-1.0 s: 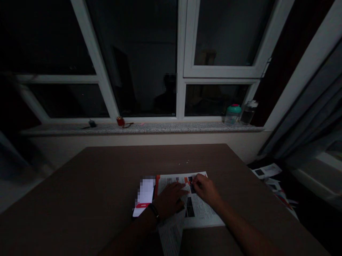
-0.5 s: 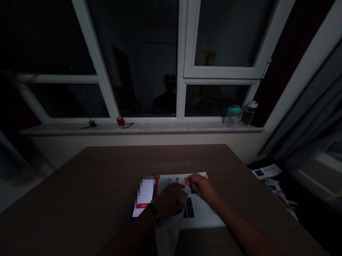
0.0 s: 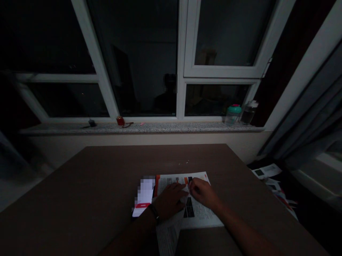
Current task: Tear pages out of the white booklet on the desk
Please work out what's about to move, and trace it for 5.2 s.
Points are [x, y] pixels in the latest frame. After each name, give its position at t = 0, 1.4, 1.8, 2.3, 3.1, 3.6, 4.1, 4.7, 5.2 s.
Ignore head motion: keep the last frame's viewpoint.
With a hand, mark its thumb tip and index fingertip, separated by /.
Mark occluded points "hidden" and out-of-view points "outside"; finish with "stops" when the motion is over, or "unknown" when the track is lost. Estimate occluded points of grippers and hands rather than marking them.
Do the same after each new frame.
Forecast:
right hand: [193, 187]/[193, 190] [192, 190]/[193, 194] [196, 180]/[195, 182] [192, 191]/[193, 194] [192, 187]/[193, 189] [191, 190]/[192, 191] [191, 185]/[192, 187] [190, 187]/[192, 188] [190, 189]/[192, 190]

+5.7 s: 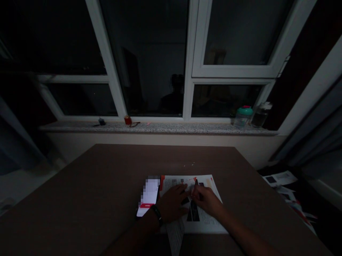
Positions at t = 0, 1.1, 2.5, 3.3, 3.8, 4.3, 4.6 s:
loose printed booklet page: [177, 223] [177, 221] [183, 210] [183, 199] [183, 198] [183, 195] [183, 195]
left hand: [187, 213]/[192, 193] [187, 212]/[192, 193] [187, 218]/[191, 193] [188, 206]/[190, 189] [186, 205]/[190, 190] stops
right hand: [195, 197]/[196, 199] [194, 198]/[194, 200] [194, 202]/[194, 204] [194, 203]/[193, 203] [194, 201]/[193, 202] [195, 194]/[193, 192] [195, 196]/[193, 193]

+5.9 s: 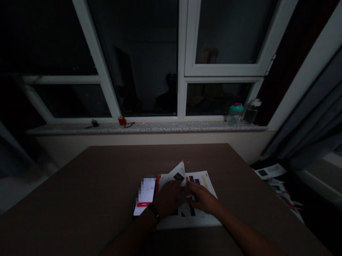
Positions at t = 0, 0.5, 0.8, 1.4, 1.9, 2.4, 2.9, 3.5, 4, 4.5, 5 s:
small pink paper cutter: [188, 195] [189, 198] [189, 191] [189, 191] [189, 201] [188, 200] [190, 194] [193, 186] [193, 187] [190, 189] [190, 189]
loose printed booklet page: [177, 189] [176, 186] [176, 186] [175, 184] [175, 184] [175, 184] [177, 185] [191, 196] stops
left hand: [184, 202]/[187, 189] [183, 203]/[185, 185] [183, 205]/[185, 185] [181, 198]/[185, 186] [181, 197]/[185, 186] [181, 197]/[186, 187] [179, 195]/[181, 184] [182, 199]/[187, 187] [181, 197]/[186, 181] [183, 200]/[188, 181] [184, 199]/[188, 181]
right hand: [191, 200]/[189, 197] [192, 203]/[192, 201] [191, 195]/[190, 193] [191, 195]/[191, 194] [190, 206]/[192, 203] [190, 203]/[190, 201] [193, 196]/[192, 194] [194, 189]/[194, 188] [194, 189]/[194, 188] [191, 191]/[193, 190] [190, 191]/[192, 190]

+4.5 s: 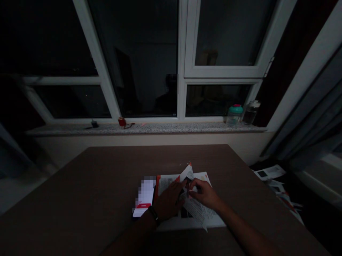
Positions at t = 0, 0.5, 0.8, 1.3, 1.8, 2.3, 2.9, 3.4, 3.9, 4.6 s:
small pink paper cutter: [189, 191] [189, 191] [190, 191] [197, 184] [201, 182] [200, 181] [198, 183] [198, 184] [191, 184] [188, 182]
loose printed booklet page: [190, 198] [190, 198] [190, 197] [181, 188] [179, 191] [179, 191] [184, 195] [187, 197] [191, 198] [188, 196]
left hand: [183, 202]/[187, 182] [183, 201]/[188, 182] [183, 200]/[186, 181] [180, 193]/[181, 180] [174, 192]/[176, 183] [178, 196]/[180, 183] [181, 200]/[185, 190] [184, 210]/[188, 193] [186, 214]/[192, 197] [183, 201]/[184, 188]
right hand: [190, 192]/[192, 191] [189, 192]/[192, 191] [190, 191]/[191, 190] [198, 185]/[198, 185] [202, 183]/[201, 182] [201, 181]/[201, 181] [198, 181]/[199, 182] [198, 184]/[199, 184] [196, 183]/[195, 184] [192, 189]/[190, 179]

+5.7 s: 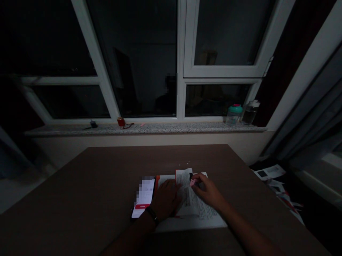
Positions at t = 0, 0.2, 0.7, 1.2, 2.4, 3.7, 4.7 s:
small pink paper cutter: [193, 182] [193, 183] [191, 184] [190, 183] [183, 180] stops
left hand: [179, 198]/[183, 186] [179, 198]/[183, 186] [179, 198]/[182, 186] [178, 199]/[181, 186] [175, 200]/[175, 185] [175, 205]/[177, 185] [175, 207]/[177, 185]
right hand: [195, 186]/[193, 181] [194, 187]/[193, 182] [194, 191]/[192, 181] [193, 192]/[190, 181] [189, 190]/[184, 180] [191, 191]/[186, 182] [191, 191]/[187, 182]

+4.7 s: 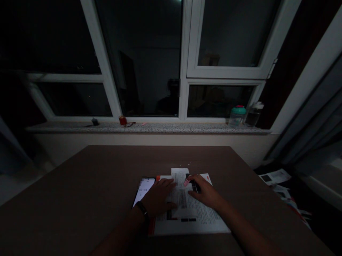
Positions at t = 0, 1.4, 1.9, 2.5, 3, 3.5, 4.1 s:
small pink paper cutter: [186, 182] [195, 181] [194, 184] [196, 183] [195, 185] [196, 179] [195, 185]
left hand: [175, 208]/[177, 185] [176, 216]/[178, 187] stops
right hand: [192, 193]/[188, 183] [196, 181]/[198, 183] [194, 185]/[198, 186] [197, 183]/[199, 185] [194, 187]/[197, 185] [197, 180]/[196, 178] [193, 187]/[196, 186]

